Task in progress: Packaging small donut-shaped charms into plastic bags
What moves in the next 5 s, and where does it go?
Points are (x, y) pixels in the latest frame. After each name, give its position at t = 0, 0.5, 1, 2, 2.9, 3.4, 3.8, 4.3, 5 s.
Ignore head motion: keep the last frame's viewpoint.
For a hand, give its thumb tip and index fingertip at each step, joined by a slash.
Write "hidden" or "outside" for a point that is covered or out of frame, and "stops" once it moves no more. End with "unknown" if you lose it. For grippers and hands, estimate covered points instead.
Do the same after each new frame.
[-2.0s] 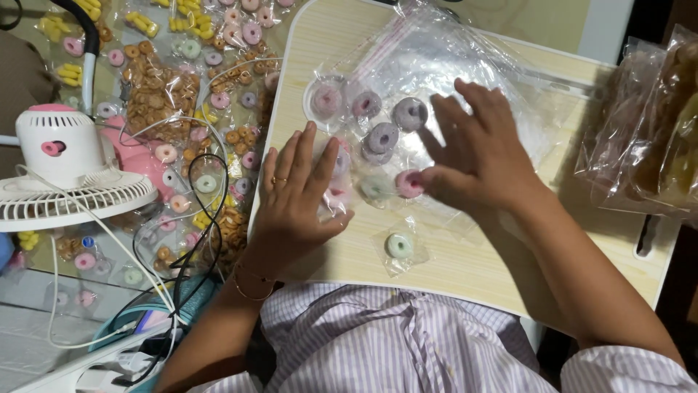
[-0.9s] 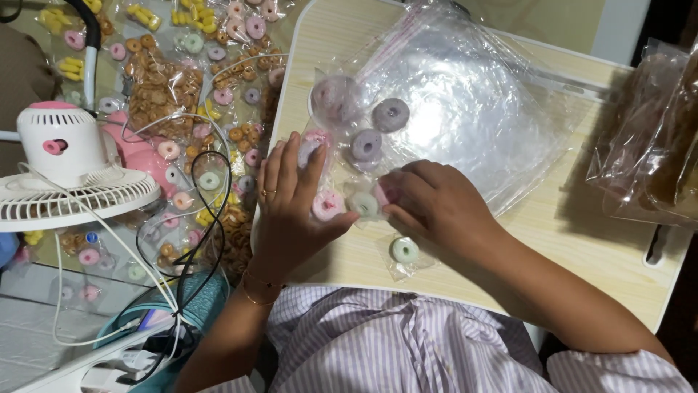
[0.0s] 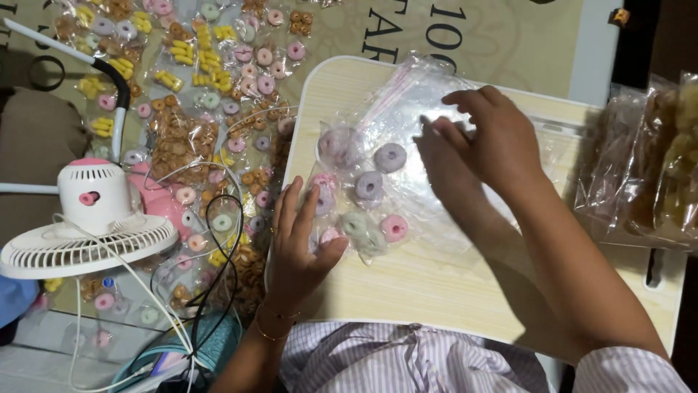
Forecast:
clear plastic bag: hidden (446, 167) (451, 171) (446, 173) (445, 170) (445, 170) (460, 153) (534, 160) (545, 250)
left hand: (346, 237)/(317, 189) (359, 251)/(345, 221) (464, 298)/(481, 263) (461, 295)/(478, 261) (462, 294)/(477, 260) (462, 294)/(478, 260) (464, 294)/(479, 261) (464, 296)/(480, 264) (456, 238)/(478, 243)
right hand: (437, 129)/(447, 104) (483, 162)/(491, 151) (497, 171)/(506, 147) (491, 170)/(496, 148) (491, 171)/(495, 147) (492, 170)/(496, 147) (519, 185)/(536, 140) (585, 215)/(660, 151) (620, 321)/outside

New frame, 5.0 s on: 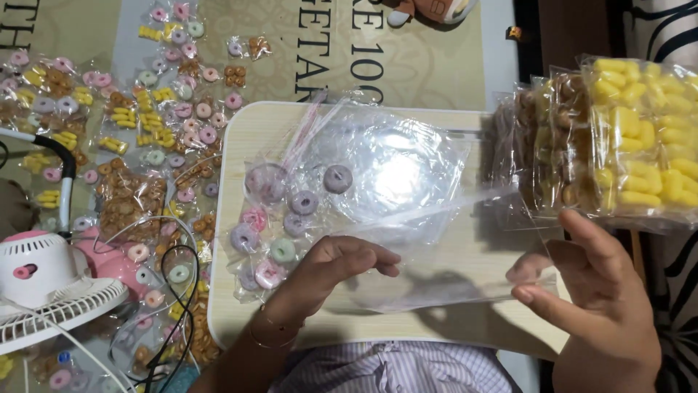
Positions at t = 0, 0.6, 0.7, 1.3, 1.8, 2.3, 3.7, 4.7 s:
clear plastic bag: (447, 249) (508, 210) (499, 208) (442, 226) (450, 246) (436, 255) (442, 261) (447, 198)
left hand: (368, 252)/(396, 253) (428, 247)/(430, 245) (438, 239)/(448, 249) (425, 254)/(425, 250) (431, 280)/(434, 265) (426, 293)/(429, 268) (427, 288)/(422, 289) (443, 333)/(439, 315)
right hand: (523, 302)/(565, 210) (601, 298)/(633, 311) (560, 329)/(592, 342) (460, 264)/(462, 256) (463, 272)/(461, 275) (445, 310)/(443, 299) (440, 327)/(433, 295) (425, 264)/(432, 228)

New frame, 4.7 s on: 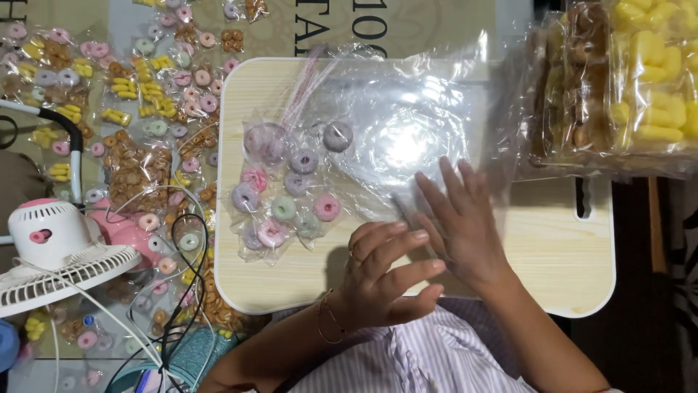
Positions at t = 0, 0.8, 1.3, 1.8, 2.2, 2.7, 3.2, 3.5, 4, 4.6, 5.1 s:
wrapped purple donut charm: (337, 135) (337, 135) (337, 135) (337, 135) (337, 135) (337, 135) (337, 135) (337, 135) (338, 144) (457, 210) (459, 203)
clear plastic bag: (447, 153) (441, 180) (439, 180) (429, 178) (433, 179) (430, 178) (426, 171) (423, 170) (423, 163) (420, 160) (427, 160)
left hand: (439, 286)/(435, 268) (432, 243)/(417, 186) (436, 255)/(424, 192) (442, 274)/(427, 200) (447, 293)/(428, 208) (417, 246)/(437, 222) (420, 258)/(432, 225) (413, 250)/(423, 239) (413, 250)/(429, 230) (415, 246)/(422, 245) (414, 241)/(429, 234)
right hand: (425, 223)/(431, 184) (429, 241)/(431, 196) (429, 244)/(435, 196) (427, 248)/(431, 196) (420, 247)/(423, 195) (423, 252)/(420, 210) (428, 270)/(420, 250) (366, 167)/(355, 150) (338, 157)/(343, 124) (449, 229)/(466, 185) (469, 205)/(465, 179)

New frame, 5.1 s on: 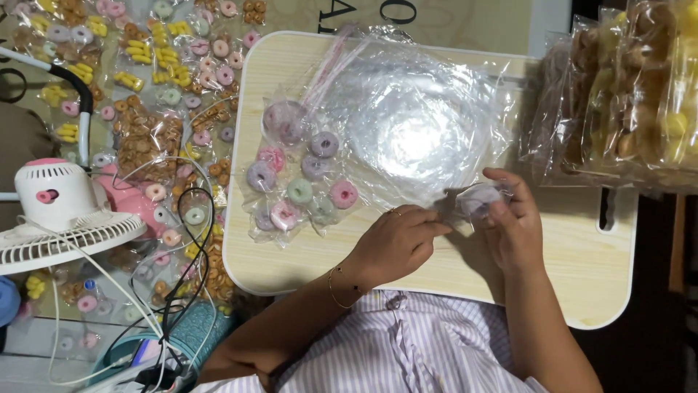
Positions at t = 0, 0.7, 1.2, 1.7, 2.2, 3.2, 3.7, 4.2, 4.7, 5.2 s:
wrapped purple donut charm: (481, 201) (479, 197) (479, 198) (477, 197) (474, 197) (476, 194) (478, 197) (511, 280) (459, 229) (457, 208)
left hand: (431, 235)/(446, 229) (434, 236)/(447, 232) (433, 236)/(446, 232) (433, 236)/(446, 232) (433, 237)/(447, 233) (434, 236)/(448, 232) (435, 236)/(449, 232) (428, 248)/(452, 223) (433, 246)/(457, 215) (436, 239)/(460, 213)
right hand: (491, 203)/(489, 176) (497, 189)/(490, 174) (497, 191)/(490, 176) (494, 191)/(489, 177) (489, 188)/(483, 173) (490, 188)/(485, 174) (495, 190)/(490, 175) (526, 276)/(523, 250) (474, 261)/(467, 245) (444, 232)/(440, 210)

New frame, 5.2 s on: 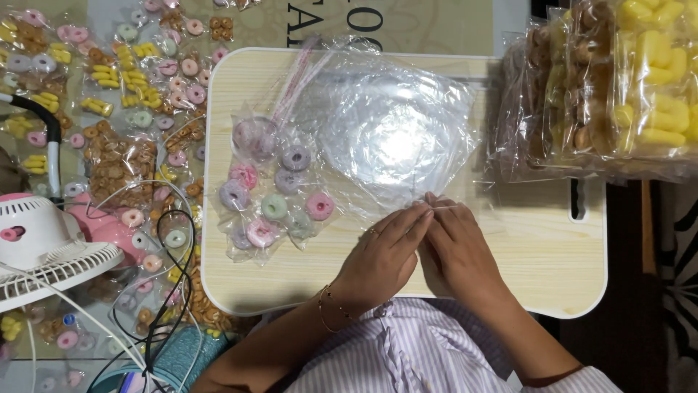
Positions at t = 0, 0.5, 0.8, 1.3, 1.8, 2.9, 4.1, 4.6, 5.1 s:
wrapped purple donut charm: (431, 211) (428, 191) (426, 179) (425, 177) (425, 168) (423, 165) (425, 123) (421, 129) (427, 125)
clear plastic bag: (423, 153) (430, 152) (431, 150) (429, 151) (426, 156) (432, 168) (438, 183) (437, 195) (431, 199)
left hand: (412, 244)/(433, 217) (417, 247)/(441, 221) (420, 248)/(442, 221) (419, 247)/(441, 220) (421, 254)/(445, 229) (428, 261)/(451, 239) (448, 280)/(481, 259) (450, 297)/(485, 280) (396, 240)/(375, 198)
right hand: (421, 236)/(415, 215) (431, 222)/(421, 193) (432, 222)/(420, 181) (430, 224)/(418, 179) (435, 222)/(423, 175) (419, 215)/(411, 169) (417, 186)/(417, 144) (411, 175)/(409, 138) (416, 177)/(412, 135)

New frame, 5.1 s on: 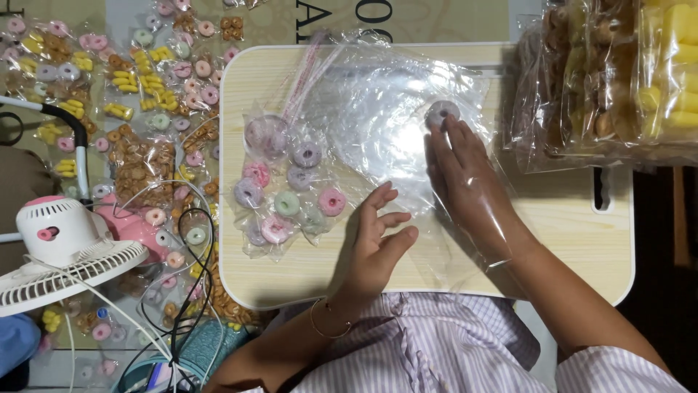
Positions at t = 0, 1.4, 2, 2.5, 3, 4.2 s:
clear plastic bag: (447, 191) (447, 195) (448, 188) (444, 195) (431, 187) (433, 163)
left hand: (412, 233)/(390, 191) (402, 221)/(410, 198) (396, 218)/(397, 187) (403, 241)/(394, 198) (403, 148)/(371, 177) (413, 229)/(429, 130)
right hand: (431, 170)/(427, 127) (436, 174)/(444, 124) (451, 205)/(449, 163) (502, 326)/(482, 306) (432, 165)/(468, 181) (457, 222)/(451, 150)

